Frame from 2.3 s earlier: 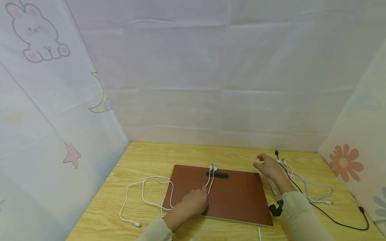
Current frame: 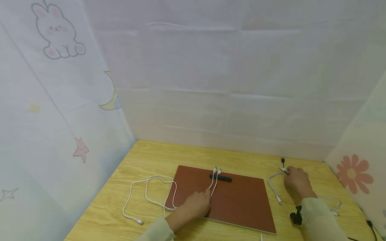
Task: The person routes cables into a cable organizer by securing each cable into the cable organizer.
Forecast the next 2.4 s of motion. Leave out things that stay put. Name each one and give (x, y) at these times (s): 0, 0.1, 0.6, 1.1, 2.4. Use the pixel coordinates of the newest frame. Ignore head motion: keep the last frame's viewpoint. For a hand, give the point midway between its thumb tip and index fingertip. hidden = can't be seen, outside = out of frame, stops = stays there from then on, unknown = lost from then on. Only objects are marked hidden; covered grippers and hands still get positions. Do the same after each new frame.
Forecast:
short white USB cable: (285, 171) (285, 170) (284, 165) (290, 155) (295, 133)
right hand: (294, 173) (295, 173) (294, 169) (297, 158) (301, 133)

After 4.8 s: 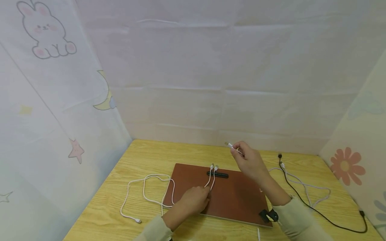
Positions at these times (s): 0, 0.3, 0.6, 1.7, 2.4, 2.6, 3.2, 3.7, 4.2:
short white USB cable: (239, 152) (236, 153) (232, 153) (228, 182) (222, 181) (220, 182) stops
left hand: (212, 200) (212, 200) (212, 199) (231, 189) (231, 189) (229, 190) (224, 191) (223, 191) (221, 197)
right hand: (236, 151) (231, 151) (227, 152) (219, 154) (219, 152) (221, 152) (224, 152) (226, 154) (225, 161)

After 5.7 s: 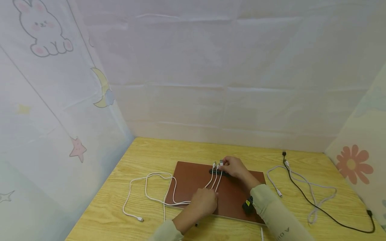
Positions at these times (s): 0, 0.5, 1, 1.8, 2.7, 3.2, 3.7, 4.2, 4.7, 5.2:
right hand: (225, 167) (225, 168) (226, 168) (223, 168) (224, 168) (225, 168) (224, 165) (236, 162) (255, 160) (270, 161)

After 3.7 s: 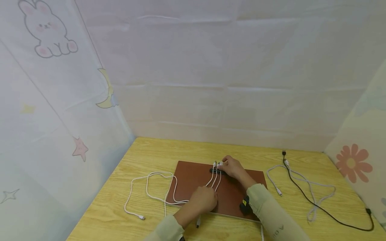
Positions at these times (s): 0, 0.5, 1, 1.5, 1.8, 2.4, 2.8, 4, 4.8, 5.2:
black USB cable: (328, 213) (328, 213) (328, 213) (328, 213) (328, 213) (328, 213) (278, 167) (284, 162) (287, 158) (288, 156)
right hand: (225, 164) (236, 162) (255, 160) (270, 160) (278, 161) (289, 166) (293, 174) (298, 164) unknown

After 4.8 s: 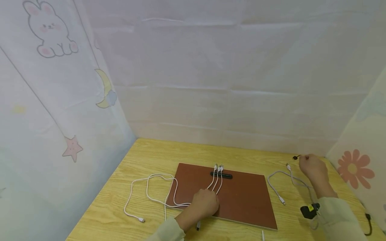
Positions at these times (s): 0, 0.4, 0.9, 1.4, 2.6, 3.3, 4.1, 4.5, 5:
black USB cable: (294, 157) (296, 154) (292, 153) (284, 156) (271, 159) (265, 163) (254, 167) (255, 198) (244, 198)

